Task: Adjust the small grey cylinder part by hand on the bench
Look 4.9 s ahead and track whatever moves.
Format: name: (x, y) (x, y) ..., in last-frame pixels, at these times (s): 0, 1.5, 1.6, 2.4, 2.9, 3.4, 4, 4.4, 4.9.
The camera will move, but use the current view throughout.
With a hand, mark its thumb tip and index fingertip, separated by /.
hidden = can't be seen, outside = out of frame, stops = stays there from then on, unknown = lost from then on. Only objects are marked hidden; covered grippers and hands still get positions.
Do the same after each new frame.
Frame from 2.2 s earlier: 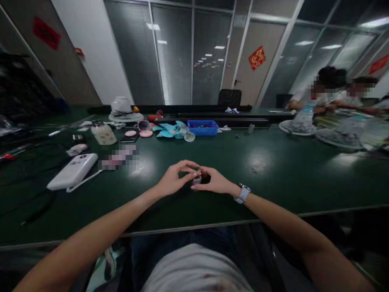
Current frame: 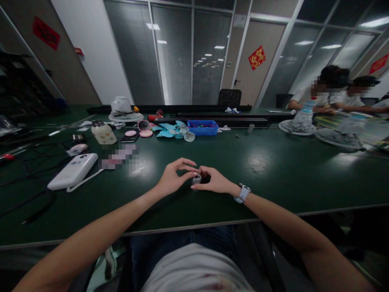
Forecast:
left hand: (197, 174)/(195, 165) (186, 165)/(183, 158) (184, 169)/(182, 162) (197, 172)/(192, 162) (199, 177)/(198, 167) (194, 169)/(195, 165) (200, 186)/(198, 165) (201, 190)/(202, 177) (199, 190)/(204, 178)
right hand: (193, 190)/(197, 181) (194, 190)/(196, 180) (194, 190)/(196, 181) (193, 190)/(198, 181) (194, 189)/(197, 180) (195, 179)/(194, 174) (196, 175)/(193, 175) (209, 176)/(206, 174) (210, 182)/(204, 174)

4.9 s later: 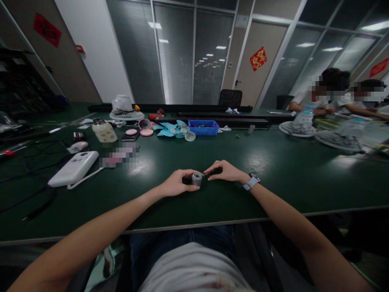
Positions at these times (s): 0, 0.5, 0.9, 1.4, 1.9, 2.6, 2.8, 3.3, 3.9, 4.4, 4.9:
right hand: (210, 182)/(204, 174) (200, 172)/(201, 167) (196, 178)/(196, 171) (196, 179)/(196, 167) (210, 175)/(210, 169) (206, 168)/(207, 164) (197, 173)/(199, 168) (195, 176)/(197, 173) (198, 173)/(196, 162) (205, 167)/(205, 160) (210, 175)/(208, 169)

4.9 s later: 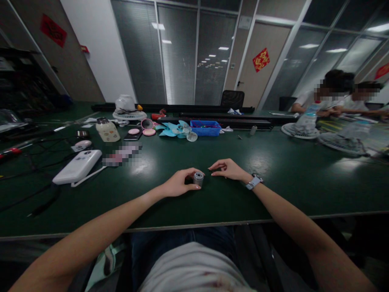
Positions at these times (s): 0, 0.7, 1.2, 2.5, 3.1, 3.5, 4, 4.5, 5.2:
right hand: (212, 176)/(209, 170) (197, 175)/(199, 173) (198, 173)/(199, 172) (205, 165)/(207, 157) (216, 175)/(211, 167) (205, 168)/(205, 162) (198, 174)/(198, 170) (199, 175)/(198, 172) (202, 169)/(206, 167)

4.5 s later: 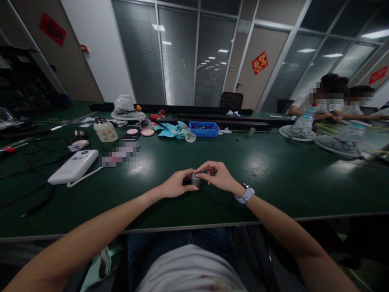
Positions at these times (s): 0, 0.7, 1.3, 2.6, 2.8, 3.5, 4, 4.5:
right hand: (197, 177)/(196, 173) (200, 170)/(204, 168) (202, 172)/(206, 171) (199, 177)/(202, 167) (198, 178)/(202, 167) (210, 172)/(212, 165) (209, 174)/(207, 167) (198, 174)/(199, 166)

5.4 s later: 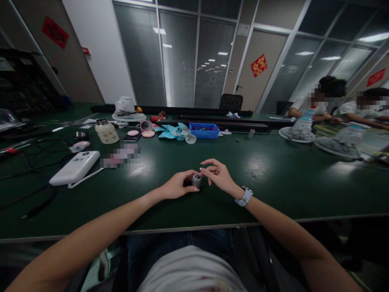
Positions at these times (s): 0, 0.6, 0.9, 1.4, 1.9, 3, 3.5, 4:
right hand: (201, 171)/(201, 166) (197, 181)/(193, 171) (197, 185)/(194, 172) (197, 184)/(199, 168) (197, 180)/(196, 171) (209, 178)/(206, 168) (203, 174)/(203, 161) (197, 178)/(196, 168)

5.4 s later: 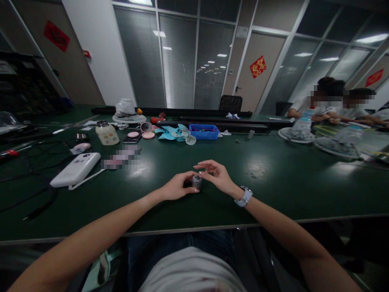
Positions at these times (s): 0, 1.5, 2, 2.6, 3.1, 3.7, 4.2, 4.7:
right hand: (200, 175)/(198, 165) (202, 184)/(194, 166) (203, 180)/(199, 166) (201, 186)/(196, 169) (202, 179)/(200, 166) (202, 181)/(200, 168) (203, 179)/(201, 165) (202, 183)/(199, 167)

